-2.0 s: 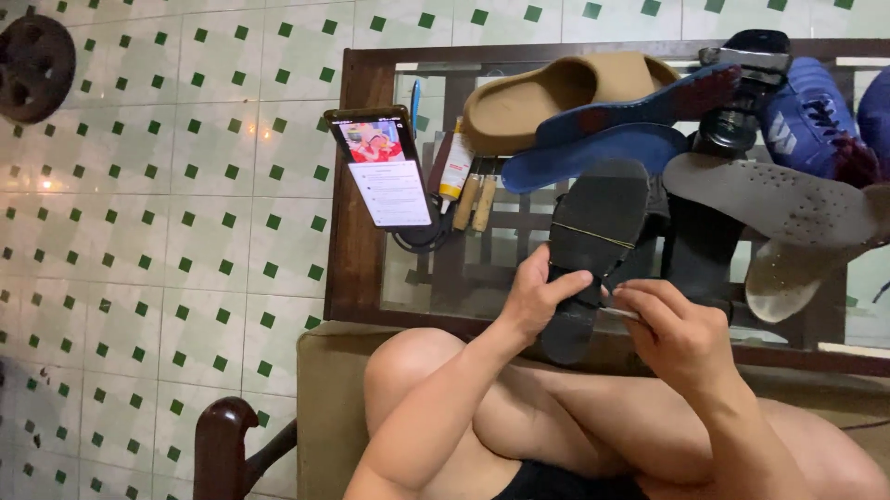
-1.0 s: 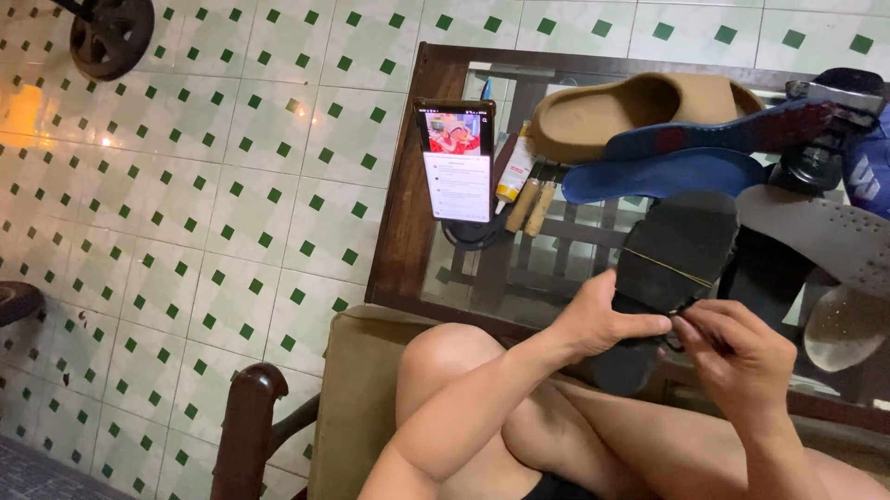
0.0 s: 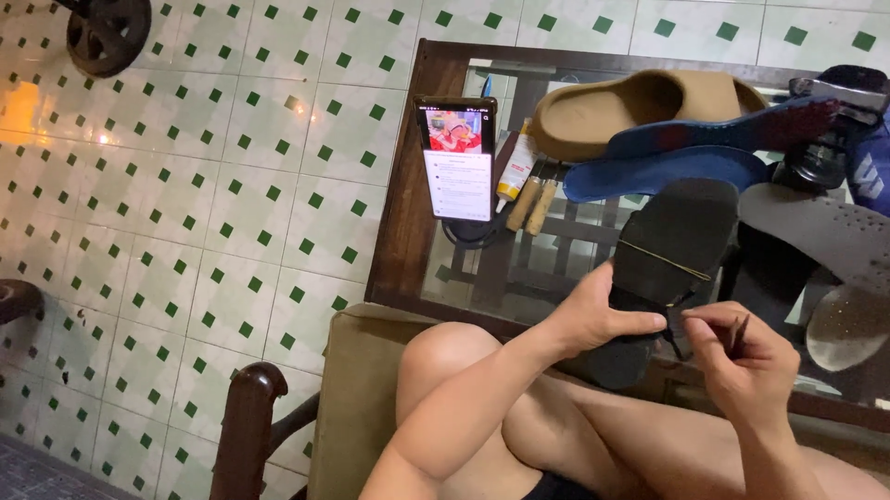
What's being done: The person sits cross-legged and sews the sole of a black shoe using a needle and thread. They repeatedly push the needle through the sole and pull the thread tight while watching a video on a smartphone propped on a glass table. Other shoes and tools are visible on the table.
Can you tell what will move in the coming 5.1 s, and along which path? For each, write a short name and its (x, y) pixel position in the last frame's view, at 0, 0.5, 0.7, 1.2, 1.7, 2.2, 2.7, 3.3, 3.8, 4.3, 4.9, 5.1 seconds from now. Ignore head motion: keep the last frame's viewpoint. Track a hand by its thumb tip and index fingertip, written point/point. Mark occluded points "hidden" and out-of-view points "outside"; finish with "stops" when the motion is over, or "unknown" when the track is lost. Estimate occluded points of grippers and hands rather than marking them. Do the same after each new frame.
black sandal with rubber band: (658, 275) (668, 289) (670, 293) (672, 295) (674, 292) (678, 297) (677, 295) (678, 289) (678, 288) (676, 287) (676, 291) (681, 293)
metal tweezers: (737, 336) (669, 355) (668, 353) (671, 345) (663, 347) (658, 349) (665, 352) (666, 342) (675, 332) (683, 329) stops
left hand: (661, 319)/(650, 276) (661, 330)/(639, 288) (654, 331)/(626, 303) (646, 335)/(626, 300) (644, 329)/(627, 298) (655, 334)/(628, 301) (654, 334)/(626, 303) (653, 331)/(625, 265) (659, 346)/(664, 321) (659, 343)/(663, 319) (650, 340)/(655, 320) (650, 330)/(654, 317)
right hand: (694, 318)/(687, 324) (688, 327)/(672, 324) (684, 329)/(669, 324) (674, 330)/(660, 324) (670, 319)/(663, 314) (665, 331)/(676, 324) (672, 348)/(677, 330) (663, 343)/(674, 324) (676, 342)/(677, 330) (675, 335)/(684, 337) stops

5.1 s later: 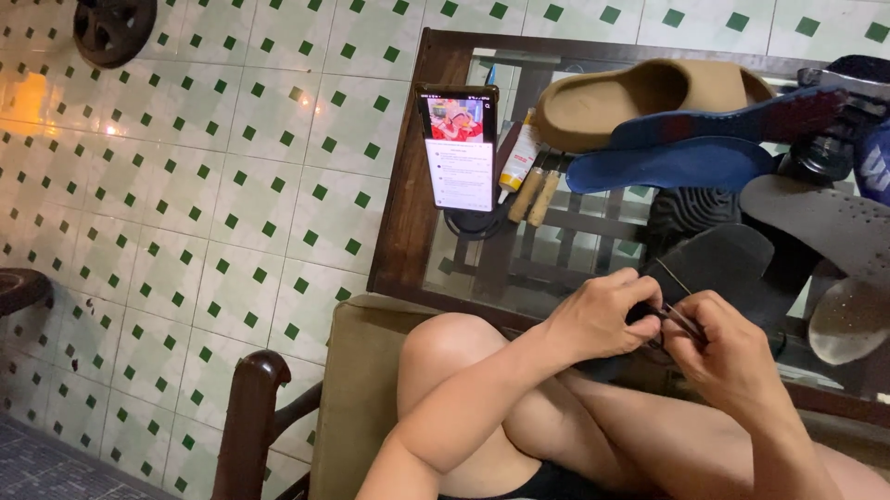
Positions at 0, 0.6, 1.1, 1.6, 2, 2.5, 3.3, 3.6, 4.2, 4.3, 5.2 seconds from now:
black sandal with rubber band: (681, 282) (684, 278) (687, 287) (695, 295) (686, 290) (687, 289) (695, 293) (659, 288) (661, 284) (649, 283) (678, 273)
metal tweezers: (683, 322) (716, 323) (726, 330) (681, 338) (668, 351) (687, 343) (691, 337) (793, 332) (842, 402) outside (716, 329)
black cord: hidden (659, 312) (664, 314) hidden hidden hidden hidden hidden hidden hidden (690, 305)
left hand: (649, 319)/(654, 306) (670, 303)/(631, 311) (677, 307)/(639, 312) (677, 325)/(673, 316) (680, 324)/(680, 317) (680, 327)/(677, 323) (675, 325)/(673, 330) (628, 311)/(636, 315) (625, 310)/(632, 317) (616, 306)/(620, 313) (658, 294)/(650, 286)
right hand: (672, 326)/(685, 333) (689, 319)/(697, 313) (703, 334)/(697, 301) (688, 342)/(704, 329) (688, 342)/(686, 319) (700, 338)/(695, 328) (691, 358)/(685, 335) (802, 341)/(814, 331) outside outside (708, 332)/(701, 318)

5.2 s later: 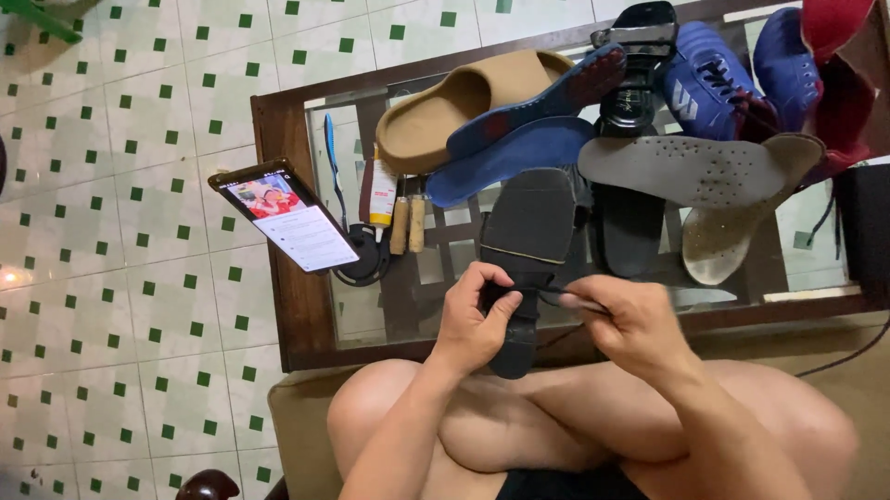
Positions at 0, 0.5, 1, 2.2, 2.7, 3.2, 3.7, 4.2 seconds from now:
black sandal with rubber band: (526, 265) (509, 263) (500, 267) (538, 267) (525, 253) (520, 248) (514, 255) (512, 262)
metal tweezers: (580, 303) (557, 358) (540, 371) (612, 288) (573, 264) (562, 259) stops
black cord: (548, 290) (536, 293) (527, 298) (557, 300) (542, 281) (536, 273) stops
left hand: (516, 291)/(505, 286) (505, 287)/(496, 279) (508, 297)/(480, 294) (546, 306)/(548, 294) (531, 276)/(530, 271) (517, 265)/(526, 262) (518, 265)/(521, 274) (520, 290)/(515, 283)
right hand: (576, 308)/(563, 297) (574, 309)/(558, 301) (544, 325)/(542, 318) (564, 294)/(565, 304) (554, 266)/(557, 280) (546, 266)/(548, 276) (545, 264)/(542, 271) (543, 269)/(542, 271)

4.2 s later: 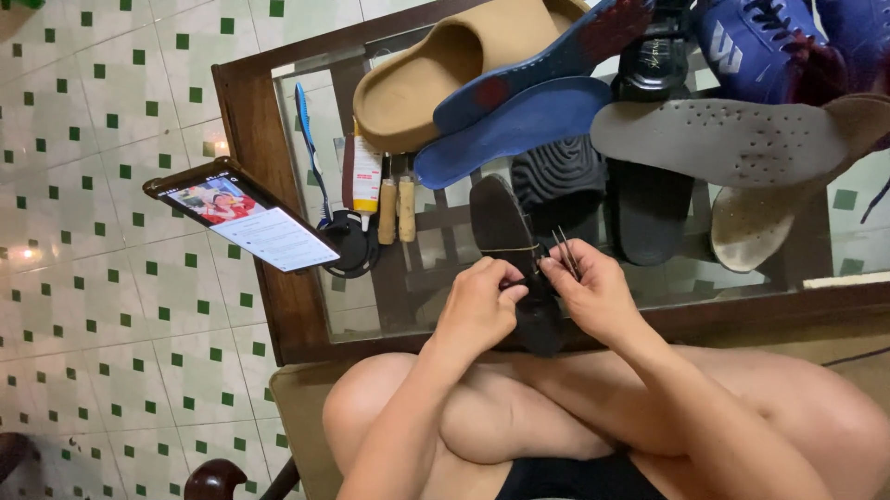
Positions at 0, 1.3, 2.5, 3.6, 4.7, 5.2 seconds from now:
metal tweezers: (566, 254) (549, 279) (579, 264) (577, 262) (554, 278) (557, 275)
black cord: (535, 274) (530, 284) (533, 280) (541, 279) (552, 298) (551, 295)
left hand: (522, 288)/(517, 280) (515, 276)/(521, 273) (536, 287)/(525, 287) (520, 277)/(520, 279) (522, 274)/(517, 276) (530, 272)/(526, 279)
right hand: (549, 262)/(547, 265) (560, 280)/(554, 266) (557, 265)/(557, 244) (547, 271)/(567, 296) (589, 301)/(586, 303) (587, 309)/(581, 286)

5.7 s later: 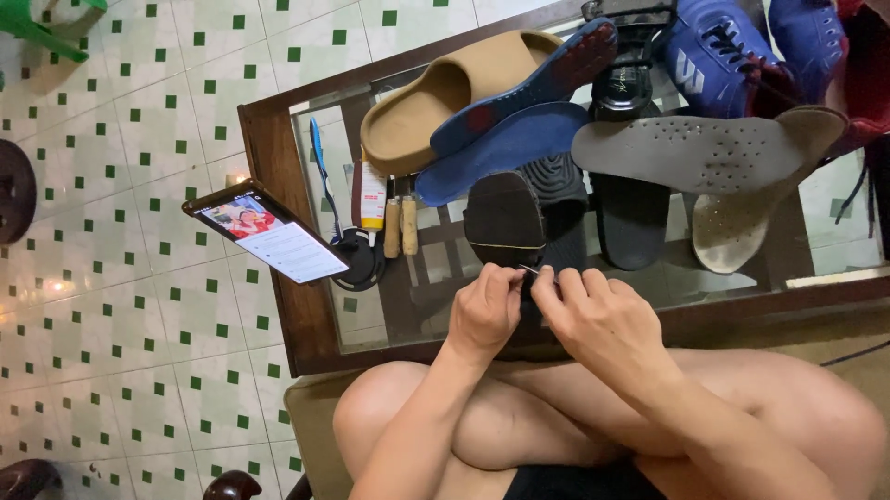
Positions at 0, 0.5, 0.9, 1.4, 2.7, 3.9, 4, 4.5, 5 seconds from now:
black sandal with rubber band: (510, 251) (504, 247) (497, 246) (507, 251) (509, 282) (530, 270) (520, 271) (500, 265) (487, 267)
metal tweezers: (533, 271) (538, 259) (526, 260) (545, 258) (541, 271) (576, 280) (587, 265) (799, 201) (754, 195)
black cord: (528, 282) (522, 267) (513, 264) (517, 269) (384, 294) (472, 261) (480, 268) (696, 245) (697, 233)
left hand: (517, 272)/(516, 278) (520, 270)/(509, 268) (504, 263)/(505, 253) (510, 263)/(509, 259) (436, 231)/(430, 215) (515, 280)/(514, 278) (522, 266)/(523, 269) (491, 257)/(507, 279) (496, 273)/(498, 266)
right hand: (554, 292)/(550, 277) (552, 270)/(549, 266) (540, 271)/(547, 269) (533, 281)/(536, 268) (523, 304)/(531, 306) (552, 268)/(552, 270) (559, 266)/(558, 269) (747, 199)/(733, 208) (744, 234)/(719, 188)

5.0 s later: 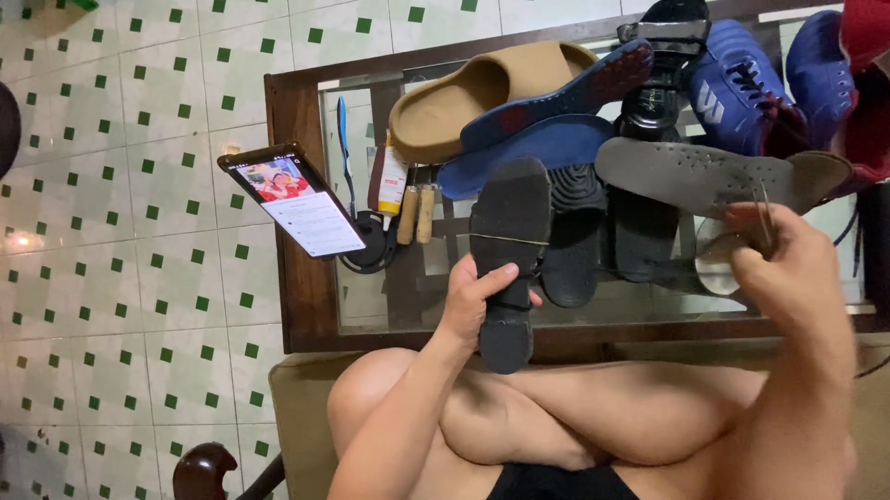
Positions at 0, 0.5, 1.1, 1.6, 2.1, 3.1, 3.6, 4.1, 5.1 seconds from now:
metal tweezers: (763, 222) (591, 294) (553, 306) (575, 272) (604, 282) (859, 246) hidden hidden (558, 276)
black cord: (712, 250) (662, 286) (662, 286) (662, 286) (578, 271) (670, 239) (685, 270) (700, 300) (612, 304)
left hand: (519, 266)/(519, 260) (530, 281)/(522, 270) (515, 277)/(520, 255) (484, 251)/(527, 265) (518, 269)/(518, 263) (513, 270)/(499, 239) (511, 257)/(519, 264) (517, 250)/(515, 259) (514, 276)/(510, 276)
right hand: (750, 257)/(730, 213) (563, 298)/(556, 277) (548, 297)/(541, 287) (553, 294)/(556, 264) (631, 256)/(609, 250) (791, 223)/(801, 184) unknown

